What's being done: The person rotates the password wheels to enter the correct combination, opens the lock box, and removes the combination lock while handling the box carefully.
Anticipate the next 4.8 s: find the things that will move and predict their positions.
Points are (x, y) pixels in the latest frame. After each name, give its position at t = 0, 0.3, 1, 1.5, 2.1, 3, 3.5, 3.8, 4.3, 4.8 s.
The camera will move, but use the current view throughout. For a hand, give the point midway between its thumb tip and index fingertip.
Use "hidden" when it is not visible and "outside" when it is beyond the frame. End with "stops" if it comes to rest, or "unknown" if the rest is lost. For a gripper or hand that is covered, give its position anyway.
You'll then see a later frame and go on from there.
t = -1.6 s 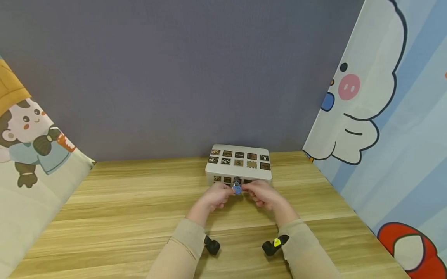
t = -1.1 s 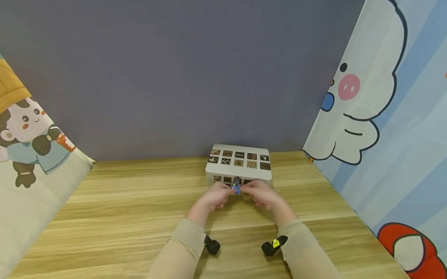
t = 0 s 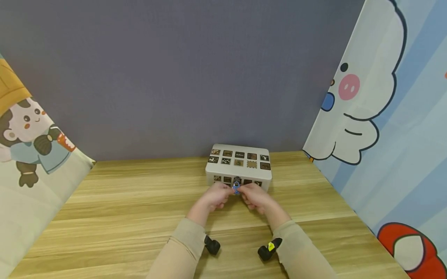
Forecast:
right hand: (239, 195) (238, 194) (238, 194) (239, 195) (240, 194) (248, 189) (246, 191) (243, 192) stops

